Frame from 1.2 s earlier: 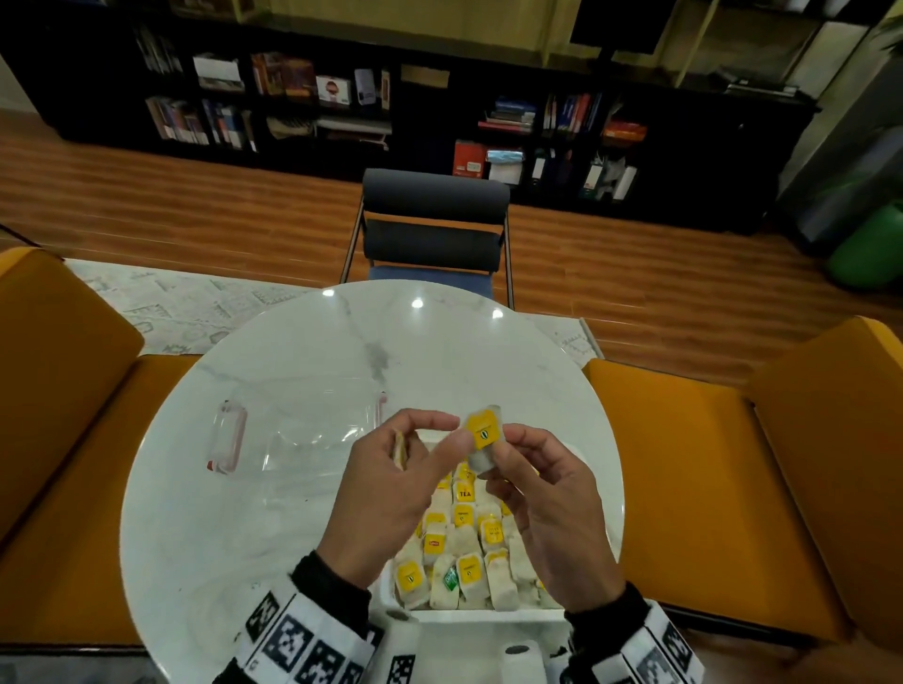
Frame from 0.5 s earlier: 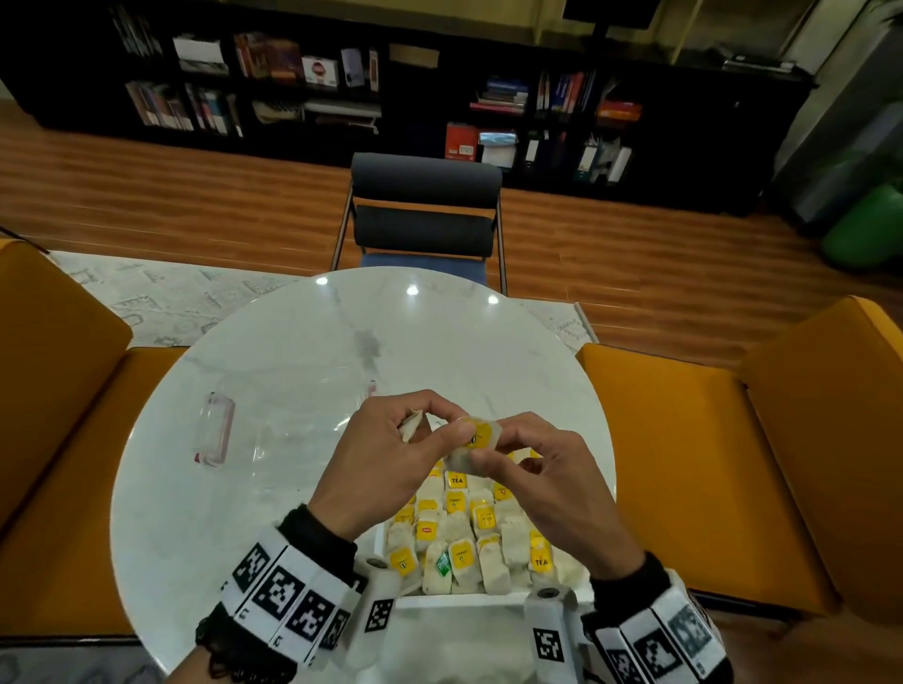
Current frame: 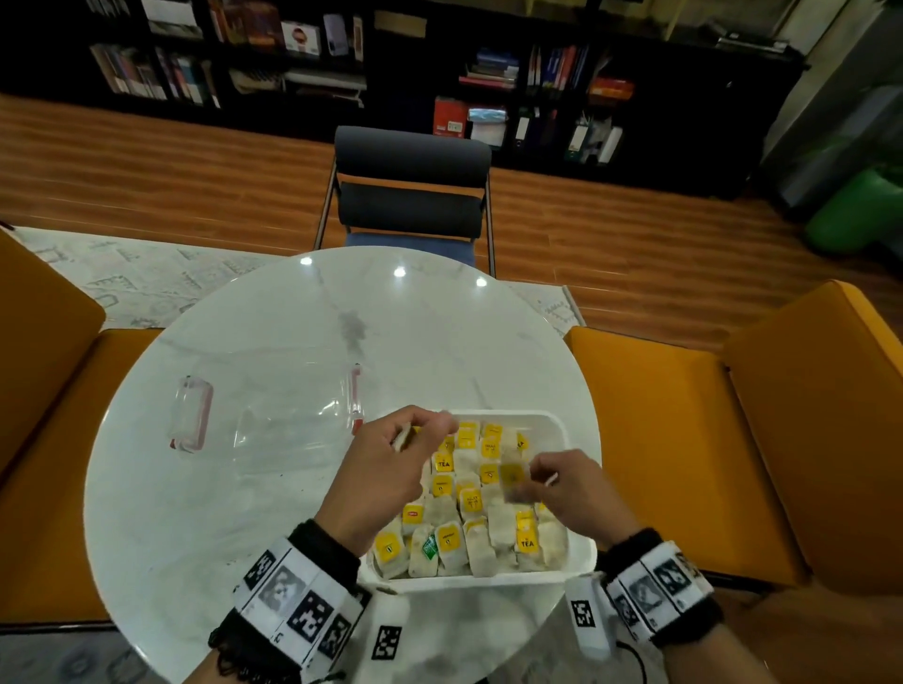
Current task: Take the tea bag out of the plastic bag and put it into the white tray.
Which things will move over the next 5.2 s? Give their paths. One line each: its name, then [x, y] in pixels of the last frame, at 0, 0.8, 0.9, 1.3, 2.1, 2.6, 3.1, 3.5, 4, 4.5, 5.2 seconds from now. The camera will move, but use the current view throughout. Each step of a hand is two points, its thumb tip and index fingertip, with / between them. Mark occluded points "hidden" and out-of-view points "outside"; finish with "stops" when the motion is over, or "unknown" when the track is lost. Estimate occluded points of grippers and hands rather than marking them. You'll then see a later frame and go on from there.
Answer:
tea bag with yellow tag: [404, 437] [398, 469] [408, 470] [428, 472] [428, 387] [452, 402] [488, 397] [543, 401] hidden hidden hidden
left hand: [442, 411]/[456, 431] [368, 382]/[466, 438] [382, 380]/[467, 442] [398, 386]/[490, 440] [434, 379]/[432, 376] [447, 388]/[451, 389] [484, 399]/[478, 398] [459, 406]/[454, 416] [431, 494]/[415, 536] [464, 489]/[463, 508] [204, 591]/[154, 536]
right hand: [511, 495]/[537, 503] [476, 445]/[501, 448] [455, 442]/[471, 435] [440, 457]/[452, 458] [449, 413]/[455, 369] [482, 386]/[481, 379] [501, 390]/[495, 389] [548, 402]/[548, 413] [517, 434]/[514, 449] [512, 433]/[507, 452] [365, 519]/[379, 494]

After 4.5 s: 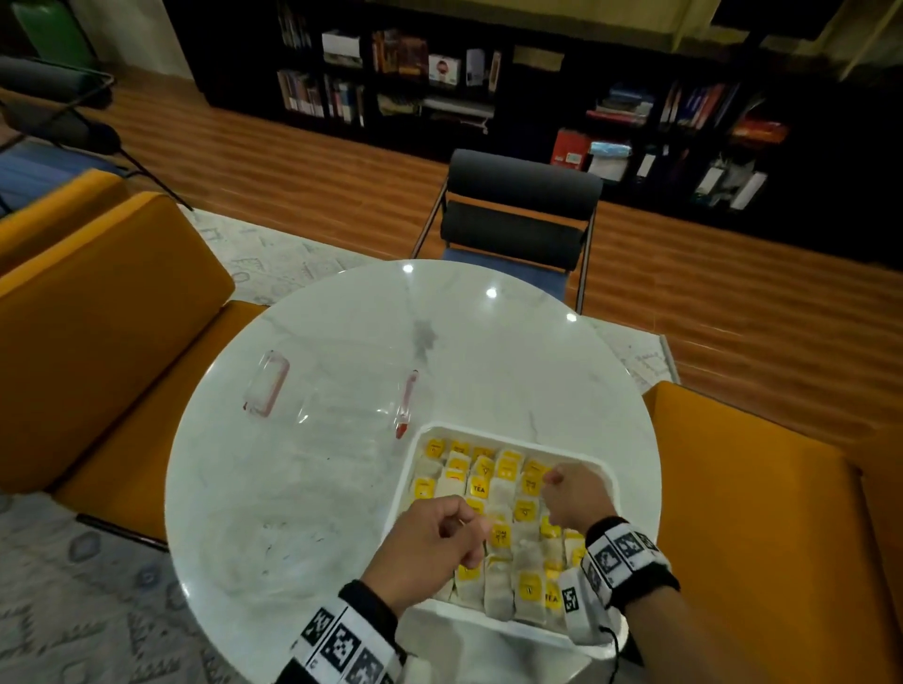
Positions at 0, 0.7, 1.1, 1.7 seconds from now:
clear plastic bag: [289, 522] [289, 522] [266, 527] [228, 517]
left hand: [486, 519]/[480, 539] [237, 541]/[212, 480] [271, 564]/[283, 508] [299, 512]/[310, 508]
right hand: [557, 477]/[548, 496] [385, 521]/[405, 500] [337, 569]/[323, 489] [285, 536]/[275, 535]

